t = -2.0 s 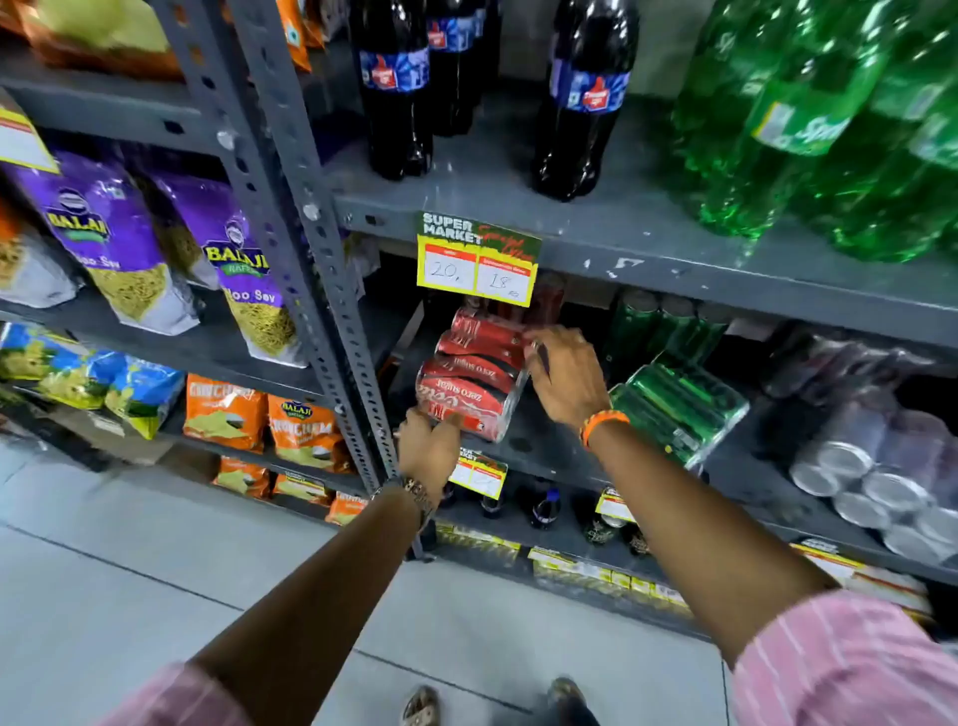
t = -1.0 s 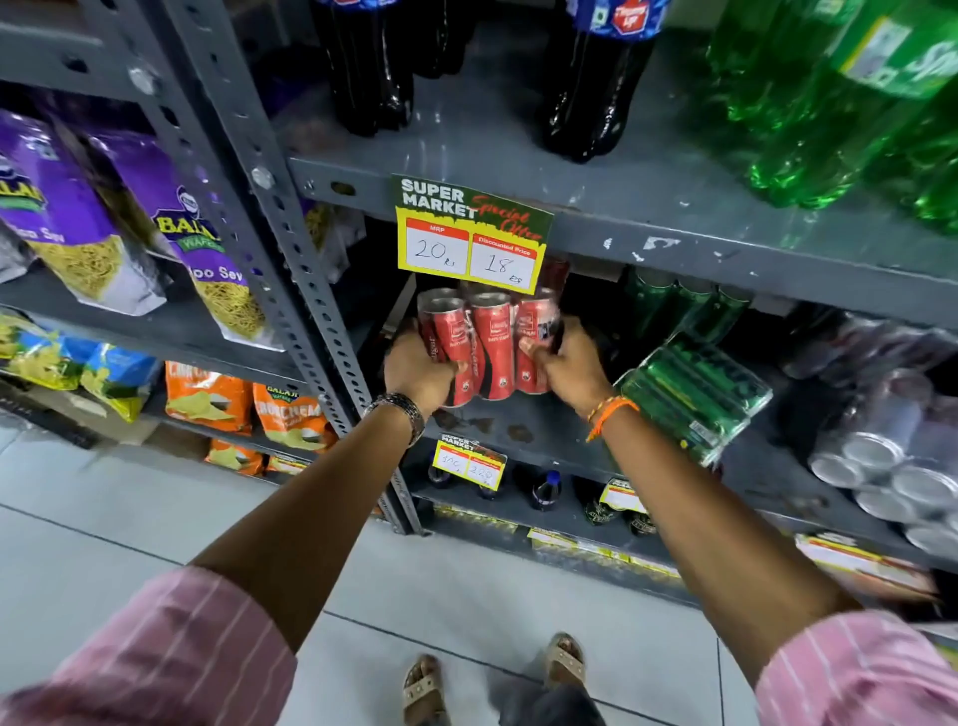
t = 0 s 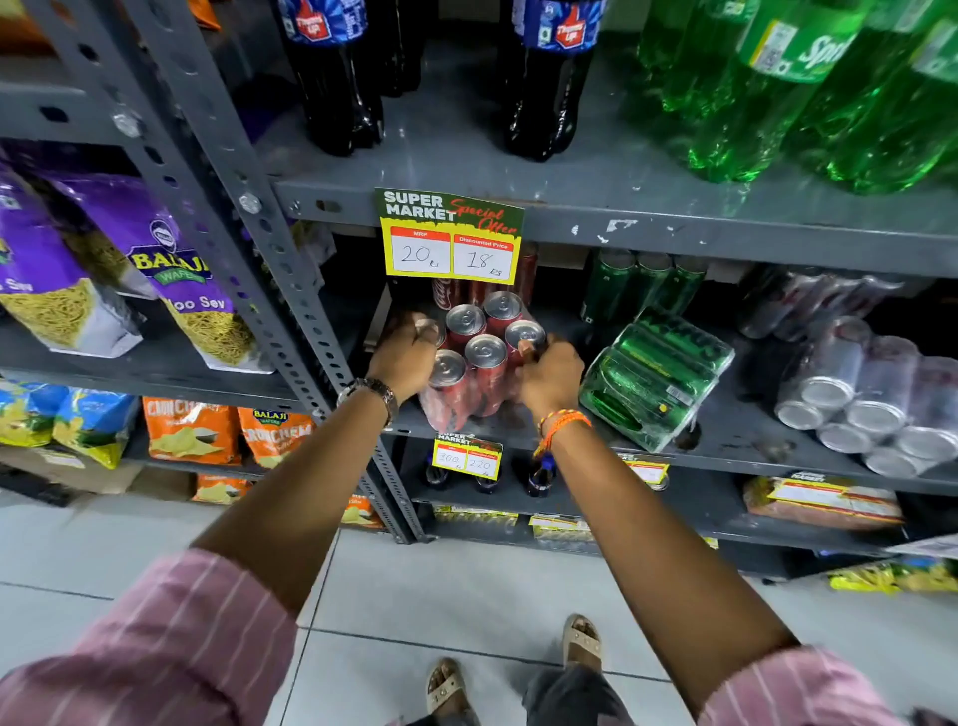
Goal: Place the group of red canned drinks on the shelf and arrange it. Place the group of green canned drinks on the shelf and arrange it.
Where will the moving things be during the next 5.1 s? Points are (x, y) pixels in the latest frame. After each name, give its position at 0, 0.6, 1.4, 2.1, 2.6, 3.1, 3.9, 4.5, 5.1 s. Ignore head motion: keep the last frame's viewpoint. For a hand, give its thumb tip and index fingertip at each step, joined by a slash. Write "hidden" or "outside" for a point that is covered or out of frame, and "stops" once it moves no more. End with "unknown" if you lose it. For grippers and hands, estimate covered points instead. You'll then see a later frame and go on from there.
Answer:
red Coca-Cola can six-pack: (476, 356) (469, 359) (458, 359) (437, 362) stops
green Sprite can six-pack: (656, 377) (656, 377) (656, 377) (665, 378) (675, 376) (680, 357) (672, 373) (678, 373) (669, 372)
left hand: (431, 328)/(433, 333) (445, 295)/(444, 295) (411, 336)/(409, 335) (639, 407)/(612, 379) (669, 375)/(650, 378) (644, 387)/(609, 358) (623, 322)/(634, 331) (646, 321)/(633, 321) (658, 286)/(649, 315)
right hand: (527, 362)/(531, 352) (512, 340)/(518, 339) (532, 361)/(501, 329) (678, 318)/(688, 310) (663, 325)/(675, 320) (703, 377)/(720, 353) (718, 391)/(731, 354) (729, 357)/(727, 330) (700, 417)/(720, 372)

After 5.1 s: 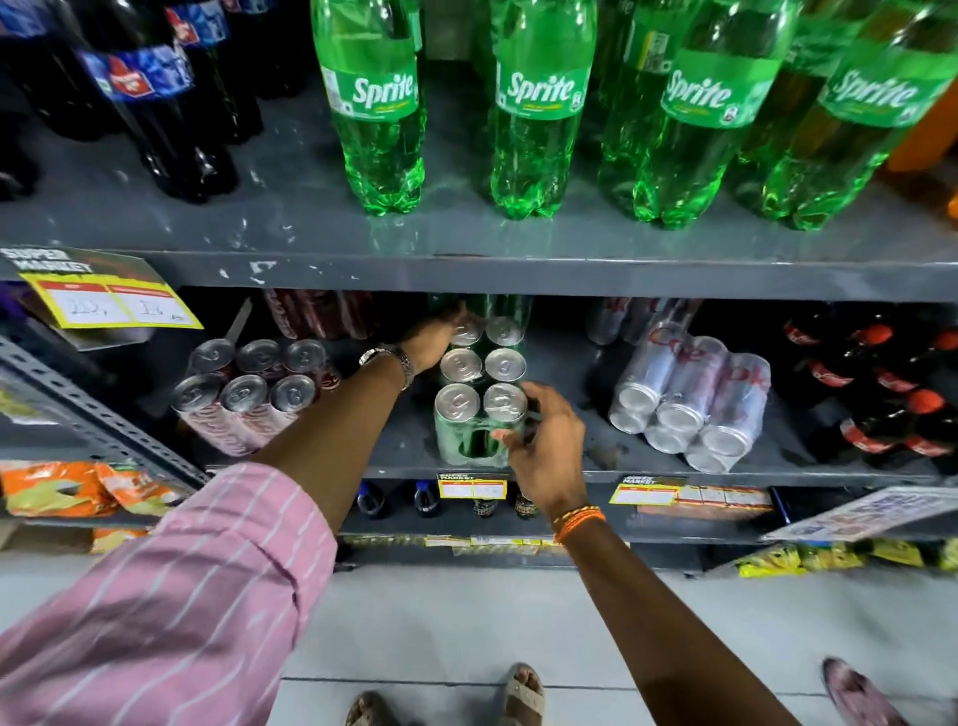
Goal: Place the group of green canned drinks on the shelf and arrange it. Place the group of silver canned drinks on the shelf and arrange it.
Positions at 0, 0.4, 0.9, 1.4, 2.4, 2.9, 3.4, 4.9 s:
green Sprite can six-pack: (482, 389) (469, 389) (471, 388) (462, 388) stops
silver Diet Coke can six-pack: (690, 397) (690, 397) (690, 397) (694, 395) (676, 372) (689, 398) (685, 397) (676, 387)
left hand: (463, 305)/(472, 333) (402, 343)/(412, 358) (405, 366)/(410, 367) (625, 373)/(611, 345) (661, 389)/(630, 372) (680, 423)/(626, 377) (662, 361)/(665, 368) (643, 431)/(627, 394)
right hand: (498, 435)/(514, 388) (549, 390)/(523, 353) (563, 374)/(526, 336) (752, 378)/(752, 383) (720, 374)/(739, 361) (728, 436)/(761, 397) (752, 389)/(737, 397) (759, 395)/(760, 385)

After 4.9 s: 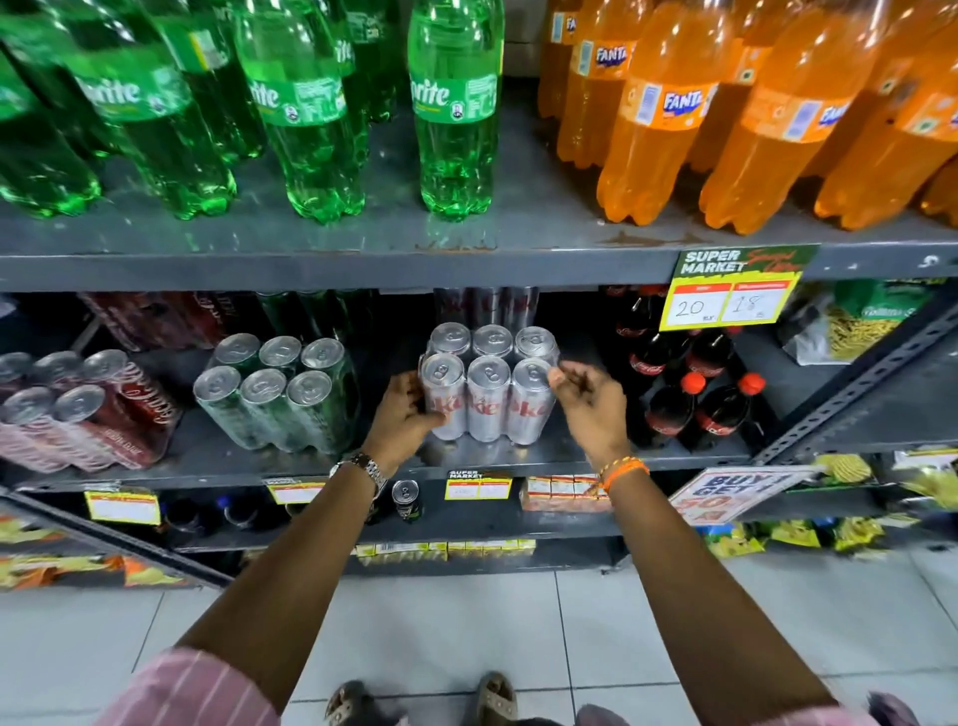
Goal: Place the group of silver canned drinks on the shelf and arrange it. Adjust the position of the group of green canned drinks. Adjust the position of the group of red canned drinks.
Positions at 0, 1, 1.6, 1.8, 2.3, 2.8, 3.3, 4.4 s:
red Coca-Cola can six-pack: (84, 410) (84, 410) (84, 410) (84, 410) (84, 410) (84, 410) (84, 410) (103, 408)
green Sprite can six-pack: (277, 394) (277, 394) (277, 394) (277, 394) (282, 391) (279, 401) (278, 400) (244, 408)
silver Diet Coke can six-pack: (488, 380) (496, 391) (498, 391) stops
left hand: (445, 424)/(432, 388) (470, 436)/(445, 400) (452, 449)/(423, 401) (319, 446)/(305, 411) (246, 432)/(225, 391) (243, 449)/(218, 418) (242, 455)/(217, 418) (8, 466)/outside
right hand: (552, 384)/(559, 374) (524, 425)/(543, 403) (516, 428)/(559, 390) (462, 423)/(501, 397) (299, 432)/(327, 404) (310, 442)/(338, 413) (304, 446)/(343, 406) (107, 447)/(125, 412)

